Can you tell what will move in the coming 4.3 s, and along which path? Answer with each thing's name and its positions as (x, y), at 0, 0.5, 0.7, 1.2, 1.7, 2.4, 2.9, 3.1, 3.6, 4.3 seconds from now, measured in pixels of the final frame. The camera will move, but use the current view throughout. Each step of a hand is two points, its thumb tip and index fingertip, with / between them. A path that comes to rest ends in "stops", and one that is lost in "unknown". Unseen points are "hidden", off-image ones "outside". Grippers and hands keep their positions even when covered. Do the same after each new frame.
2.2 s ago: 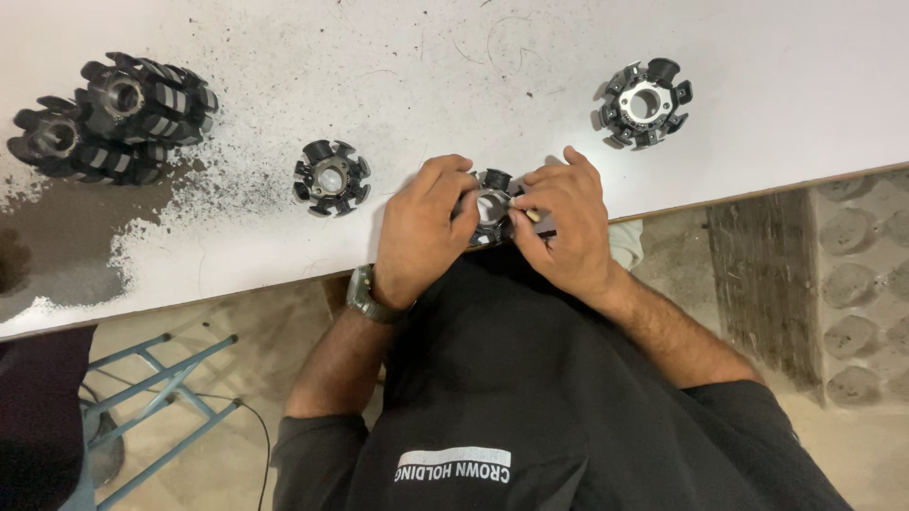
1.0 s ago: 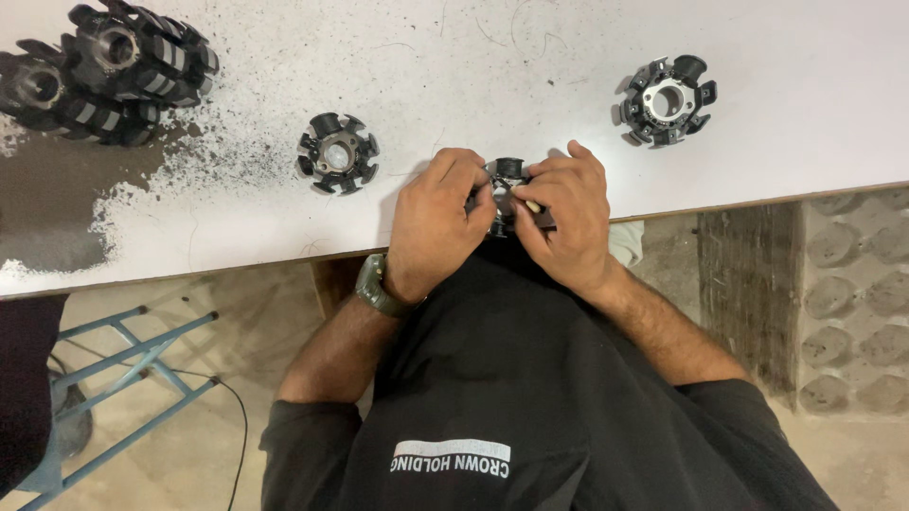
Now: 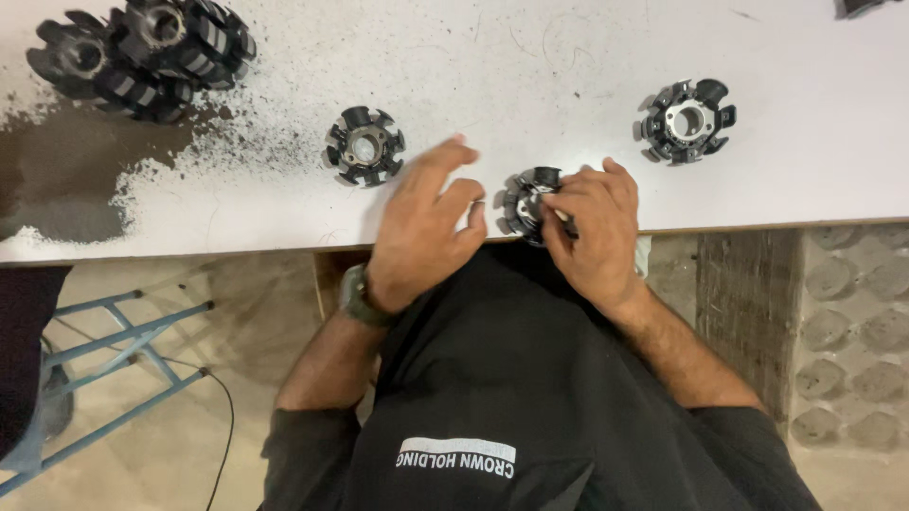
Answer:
small blade with taped handle: (555, 213) (688, 142) (626, 179) (515, 203) (513, 219) (512, 213) (519, 215) (517, 216) (530, 200) (523, 194)
black stator core with metal hub: (537, 206) (660, 140) stops
black stator core with metal hub: (364, 146) (459, 182) (478, 200) (471, 203) (478, 204) stops
left hand: (477, 202)/(468, 186) (476, 223)/(444, 115) (511, 237)/(474, 160) (429, 233)/(413, 213) (480, 212)/(474, 198) (486, 204)/(478, 196) (483, 205)/(473, 200) (480, 204)/(472, 199) (477, 203)/(456, 191) (466, 194)/(470, 178)
right hand: (549, 210)/(552, 199) (679, 144)/(692, 135) (624, 181)/(646, 176) (508, 207)/(513, 193) (511, 220)/(516, 206) (507, 213)/(510, 204) (511, 215)/(512, 204) (509, 213)/(508, 204) (520, 200)/(523, 190) (514, 195)/(517, 185)

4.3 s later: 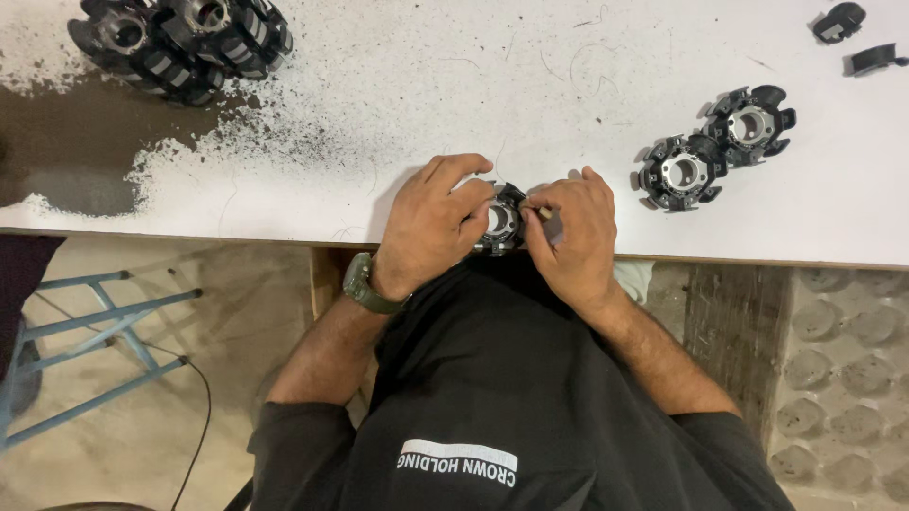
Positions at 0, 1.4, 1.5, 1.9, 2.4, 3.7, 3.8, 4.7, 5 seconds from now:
small blade with taped handle: (538, 212) (522, 225) (522, 225) (577, 225) (810, 208) (829, 191) (786, 162) (436, 248) (534, 197)
black stator core with metal hub: (682, 172) (682, 172) (682, 172) (682, 172) (698, 190) hidden hidden hidden hidden
black stator core with metal hub: (496, 219) (505, 218) (505, 218) (509, 219) (702, 159) hidden hidden hidden hidden
black stator core with metal hub: (207, 14) (207, 14) (207, 14) (207, 14) (207, 14) (207, 14) (207, 14) (207, 14) (263, 14)
black stator core with metal hub: (239, 34) (239, 34) (239, 34) (239, 34) (239, 34) (239, 34) (239, 34) (239, 34) (289, 18)
black stator core with metal hub: (264, 44) (264, 44) (264, 44) (264, 44) (264, 44) (264, 44) (264, 44) (264, 44) (306, 25)
left hand: (483, 206)/(489, 192) (484, 223)/(481, 210) (483, 224)/(483, 212) (499, 229)/(467, 177) (702, 227)/(747, 141) (517, 207)/(510, 143) (485, 202)/(476, 139) (267, 62)/outside (318, 44)/(295, 12)
right hand: (529, 212)/(534, 203) (515, 225)/(520, 218) (515, 222)/(518, 215) (567, 220)/(580, 215) (807, 219)/(834, 219) (818, 195)/(831, 202) (780, 165)/(789, 171) (441, 254)/(436, 239) (532, 204)/(535, 196)

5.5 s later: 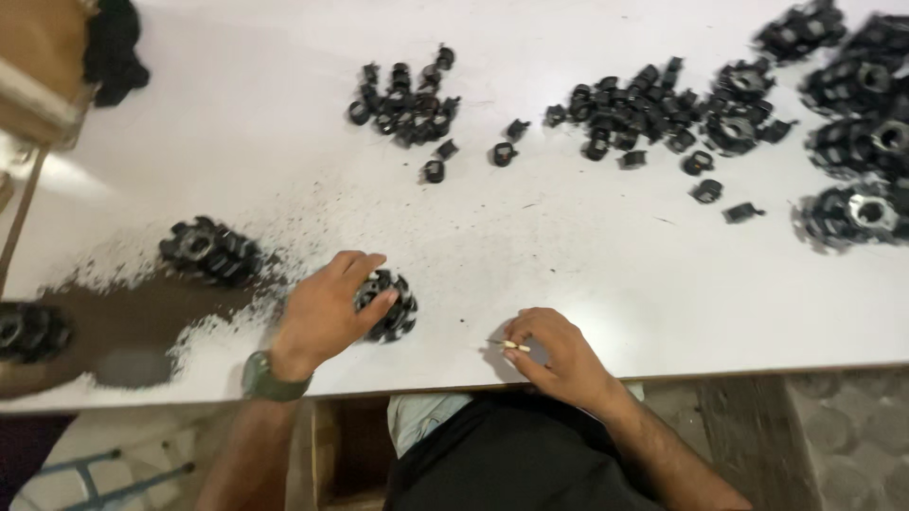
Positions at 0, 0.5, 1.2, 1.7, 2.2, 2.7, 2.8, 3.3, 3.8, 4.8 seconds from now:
small blade with taped handle: (510, 345) (517, 352) (533, 331) (563, 321) (550, 333) (552, 353) (551, 354) stops
black stator core with metal hub: (372, 301) (373, 304) (360, 291) (519, 338) (513, 338) (522, 343) stops
black stator core with metal hub: (386, 307) (387, 309) (370, 298) (365, 315) stops
black stator core with metal hub: (398, 314) (397, 315) (377, 308) (369, 331) stops
left hand: (398, 295)/(383, 251) (413, 337)/(403, 265) (407, 313)/(337, 246) (539, 374)/(512, 309) (477, 360)/(470, 349) (525, 351)/(518, 332) (525, 351)/(517, 337) (519, 349)/(514, 337) (525, 351)/(522, 338) (518, 346)/(513, 343)
right hand: (508, 353)/(517, 345) (517, 359)/(524, 348) (530, 336)/(538, 332) (560, 329)/(574, 323) (545, 337)/(557, 332) (545, 355)/(554, 344) (543, 354)/(552, 345) (542, 354)/(547, 346) stops

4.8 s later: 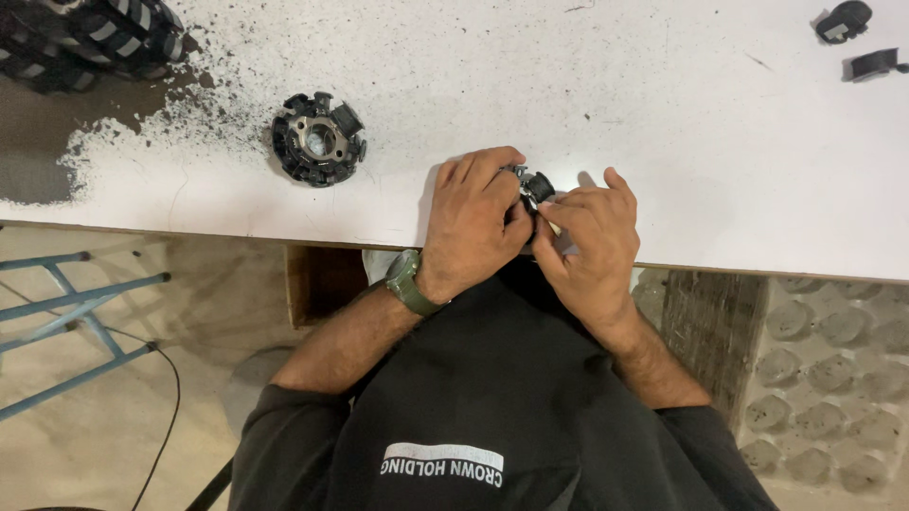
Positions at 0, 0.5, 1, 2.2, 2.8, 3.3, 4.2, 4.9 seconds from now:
small blade with taped handle: (548, 223) (560, 217) (557, 215) (545, 233) (539, 231) (558, 219) (575, 206) (540, 232)
black stator core with metal hub: (520, 203) (520, 205) (518, 208) (526, 219) (525, 218) (538, 213) (716, 118) (716, 118)
black stator core with metal hub: (318, 139) (318, 139) (318, 139) (318, 139) (318, 139) (318, 139) (505, 200) (506, 206)
left hand: (516, 205)/(512, 200) (517, 210)/(506, 180) (512, 197)/(518, 179) (513, 205)/(514, 189) (503, 214)/(503, 203) (475, 205)/(469, 188) (526, 226)/(520, 182) (501, 211)/(502, 197)
right hand: (544, 218)/(547, 211) (551, 213)/(565, 205) (547, 212)/(560, 204) (538, 228)/(549, 224) (531, 226)/(542, 220) (549, 216)/(557, 205) (572, 218)/(590, 203) (531, 229)/(539, 219)

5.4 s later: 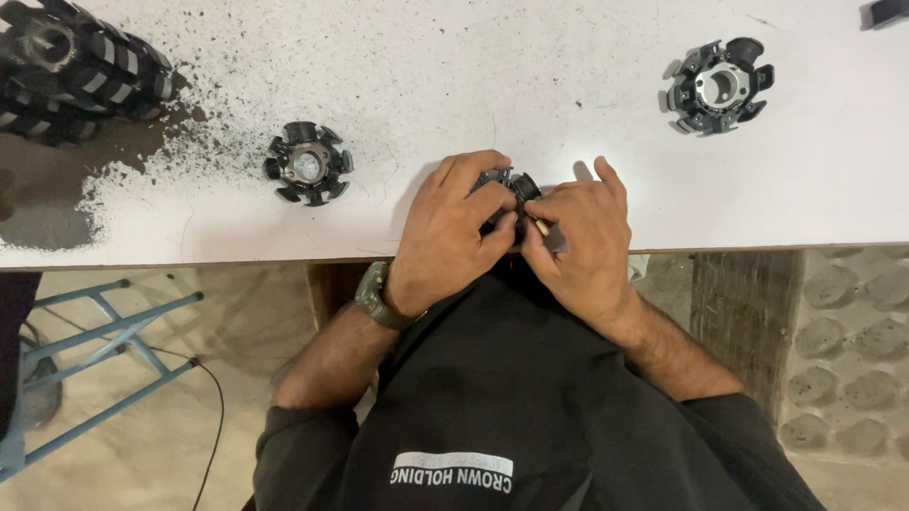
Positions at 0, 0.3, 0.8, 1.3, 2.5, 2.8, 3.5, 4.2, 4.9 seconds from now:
small blade with taped handle: (538, 223) (544, 220) (544, 224) (565, 213) (542, 222) (542, 217) (561, 211) (698, 131) (529, 206)
black stator core with metal hub: (506, 207) (507, 204) (508, 202) (506, 207) (516, 214) (516, 214) (539, 208) (674, 123) (674, 123)
black stator core with metal hub: (308, 163) (308, 163) (308, 163) (308, 163) (308, 163) (308, 163) (308, 163) (475, 219) (474, 214)
left hand: (507, 217)/(503, 206) (507, 205)/(497, 201) (504, 204)/(501, 196) (483, 205)/(467, 190) (496, 204)/(497, 188) (490, 208)/(490, 193) (454, 202)/(439, 182) (494, 258)/(501, 175) (426, 229)/(425, 219)
right hand: (530, 220)/(535, 210) (535, 220)/(539, 209) (536, 216)/(536, 208) (554, 212)/(564, 201) (535, 222)/(540, 212) (534, 219)/(538, 209) (553, 208)/(556, 199) (688, 140)/(708, 133) (518, 209)/(522, 195)

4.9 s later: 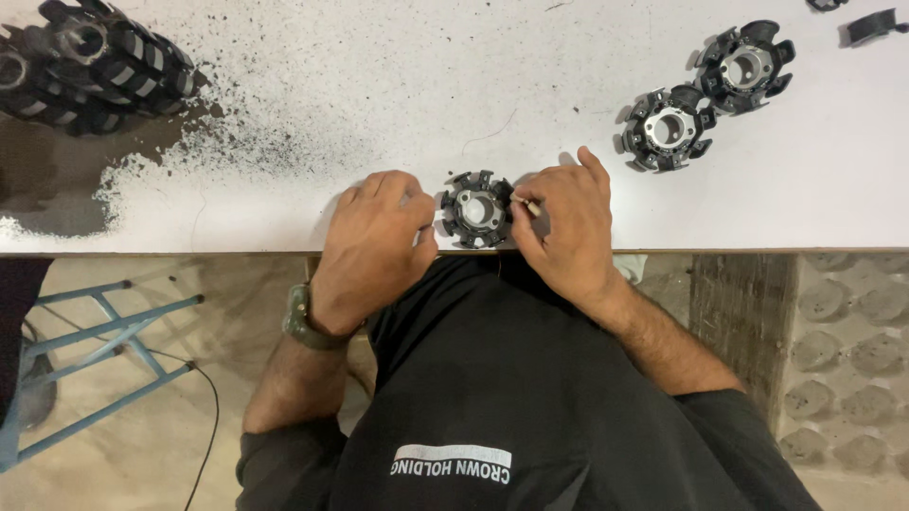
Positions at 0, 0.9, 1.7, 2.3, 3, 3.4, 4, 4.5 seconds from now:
small blade with taped handle: (528, 206) (519, 222) (528, 224) (524, 223) (530, 225) (528, 225) (516, 223) (511, 219)
left hand: (429, 226)/(429, 215) (481, 217)/(478, 199) (488, 212)/(480, 208) (489, 214)/(482, 203) (491, 207)/(481, 204) (483, 212)/(477, 208) (477, 216)/(472, 213) (467, 206)/(456, 207)
right hand: (518, 209)/(522, 195) (514, 223)/(514, 209) (519, 222)/(524, 213) (517, 218)/(519, 208) (519, 222)/(525, 211) (518, 225)/(524, 214) (507, 220)/(506, 211) (506, 217)/(502, 207)

